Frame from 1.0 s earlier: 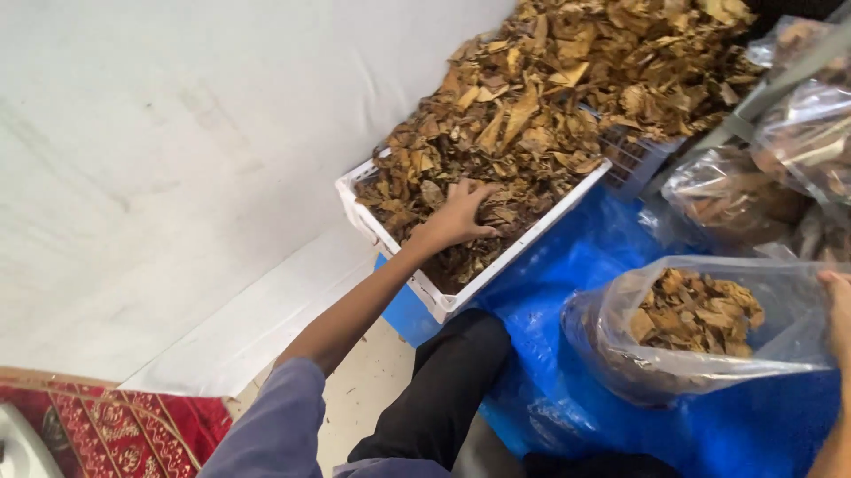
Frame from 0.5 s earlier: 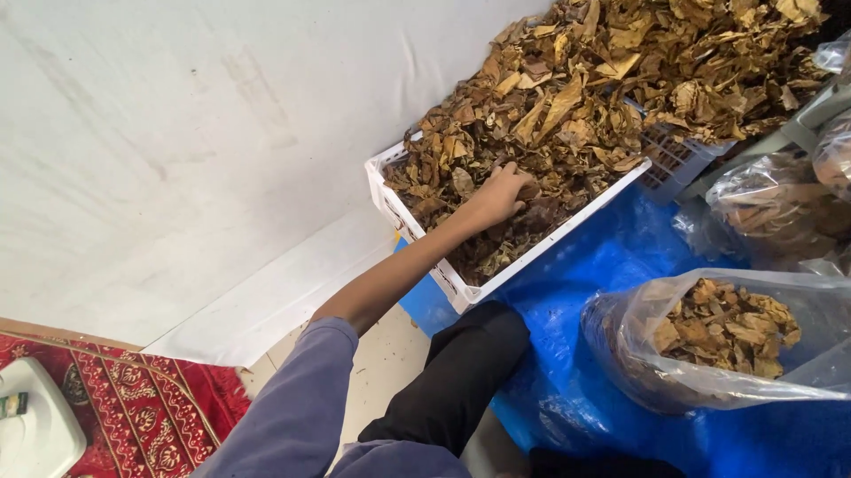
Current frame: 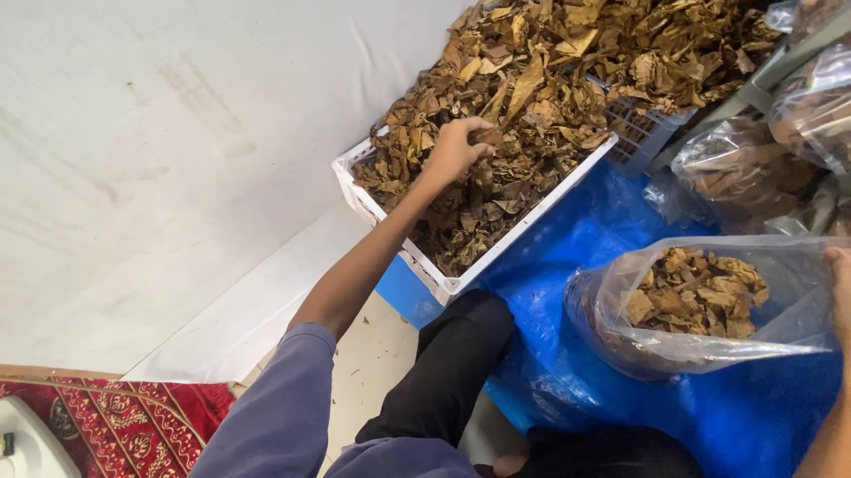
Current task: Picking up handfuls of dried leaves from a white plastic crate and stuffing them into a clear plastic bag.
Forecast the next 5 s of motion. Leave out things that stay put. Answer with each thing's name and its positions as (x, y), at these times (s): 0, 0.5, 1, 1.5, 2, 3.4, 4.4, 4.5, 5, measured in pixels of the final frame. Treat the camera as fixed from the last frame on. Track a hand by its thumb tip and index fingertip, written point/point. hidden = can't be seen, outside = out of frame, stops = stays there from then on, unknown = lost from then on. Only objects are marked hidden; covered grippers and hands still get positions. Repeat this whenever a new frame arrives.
clear plastic bag of dried leaves: (691, 305) (689, 300) (720, 317) (714, 316) (722, 321) (707, 310) (732, 299) (728, 298) (713, 311)
handful of dried brown leaves: (487, 137) (626, 158) (792, 294) hidden hidden hidden hidden hidden hidden
left hand: (488, 144)/(496, 141) (635, 153)/(642, 124) (767, 295)/(814, 293) (773, 337)/(790, 314) (702, 317)/(716, 301) (670, 193)/(683, 200) (681, 238)/(687, 166) (704, 245)/(721, 176) (698, 199)/(711, 228)
right hand: (837, 248)/(821, 251) (839, 253)/outside outside outside outside outside outside outside (838, 372)/outside

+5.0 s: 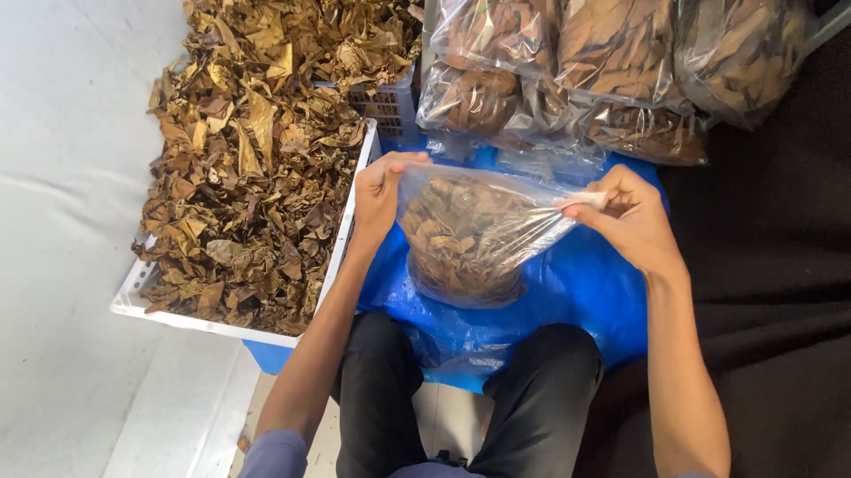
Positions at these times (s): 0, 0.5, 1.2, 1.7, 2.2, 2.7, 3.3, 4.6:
clear plastic bag of dried leaves: (472, 231) (462, 247) (456, 241) (460, 245) (453, 251) (453, 260) (453, 262) (446, 252)
left hand: (397, 161)/(428, 173) (396, 171)/(404, 208) (385, 184)/(405, 197) (395, 180)/(413, 184) (397, 192)/(402, 184) (389, 211)/(413, 216) (398, 217)/(426, 205) (450, 159)/(442, 154)
right hand: (567, 216)/(593, 205) (520, 281)/(529, 183) (537, 207)/(530, 216) (537, 206)/(532, 225) (524, 207)/(521, 183) (523, 225)/(533, 188) (510, 227)/(504, 209) (469, 269)/(451, 206)

